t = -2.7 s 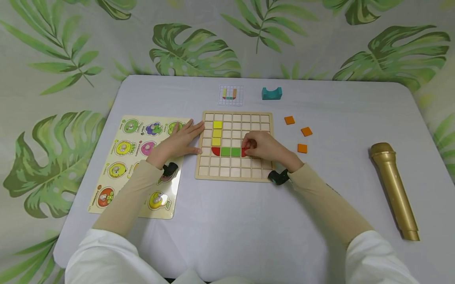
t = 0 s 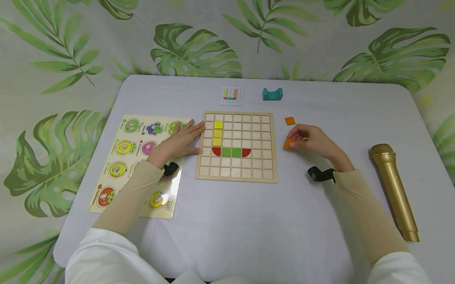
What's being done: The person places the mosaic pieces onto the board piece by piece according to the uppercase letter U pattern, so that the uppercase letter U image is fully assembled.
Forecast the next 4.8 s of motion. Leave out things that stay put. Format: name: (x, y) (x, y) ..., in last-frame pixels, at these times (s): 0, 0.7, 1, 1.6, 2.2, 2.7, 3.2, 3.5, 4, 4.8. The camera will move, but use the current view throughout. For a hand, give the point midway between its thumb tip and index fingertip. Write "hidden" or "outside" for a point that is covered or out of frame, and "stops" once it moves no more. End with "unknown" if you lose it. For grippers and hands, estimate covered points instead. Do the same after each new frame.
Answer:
orange square tile: (289, 144) (250, 141) (246, 143) stops
orange square tile: (307, 132) (307, 132) (307, 132) (307, 132) (307, 132) (307, 132) (307, 132) (307, 132) (306, 132) (265, 130)
right hand: (291, 141) (252, 139) (249, 141) (253, 139) (293, 123) (315, 119) (312, 127) (310, 130) (309, 129) (268, 127)

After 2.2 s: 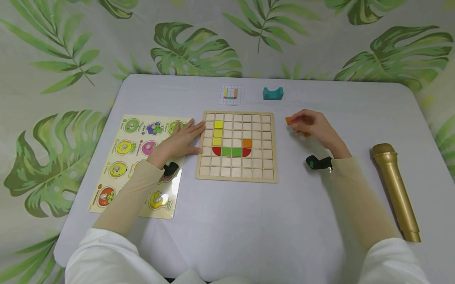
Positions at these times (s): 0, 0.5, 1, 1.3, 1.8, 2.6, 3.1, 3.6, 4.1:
orange square tile: (307, 133) (307, 133) (307, 133) (308, 131) (307, 131) (265, 130) (248, 134) stops
right hand: (293, 122) (316, 119) (313, 127) (311, 130) (310, 129) (268, 126) (251, 130) (252, 131) (278, 119)

